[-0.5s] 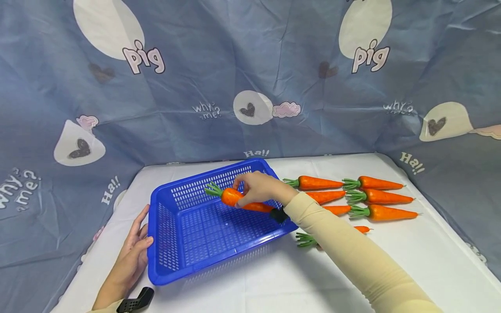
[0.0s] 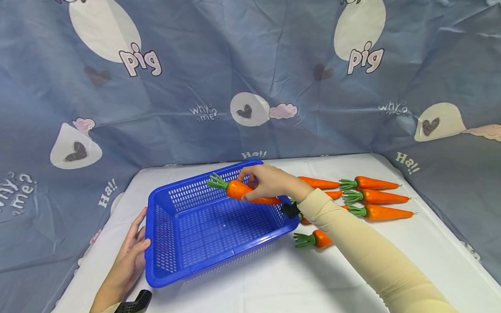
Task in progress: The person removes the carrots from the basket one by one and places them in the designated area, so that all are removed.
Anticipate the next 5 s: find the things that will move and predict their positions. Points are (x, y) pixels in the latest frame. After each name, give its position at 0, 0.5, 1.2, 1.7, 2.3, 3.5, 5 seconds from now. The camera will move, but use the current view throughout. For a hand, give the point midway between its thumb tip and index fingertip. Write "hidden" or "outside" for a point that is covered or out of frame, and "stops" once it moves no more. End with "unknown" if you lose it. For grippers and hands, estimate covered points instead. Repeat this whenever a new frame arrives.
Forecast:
orange carrot with green top: (245, 191) (249, 187) (263, 181) (275, 180) (300, 182) (363, 194) hidden
right hand: (235, 193) (239, 187) (253, 182) (267, 180) (291, 183) (355, 195) unknown

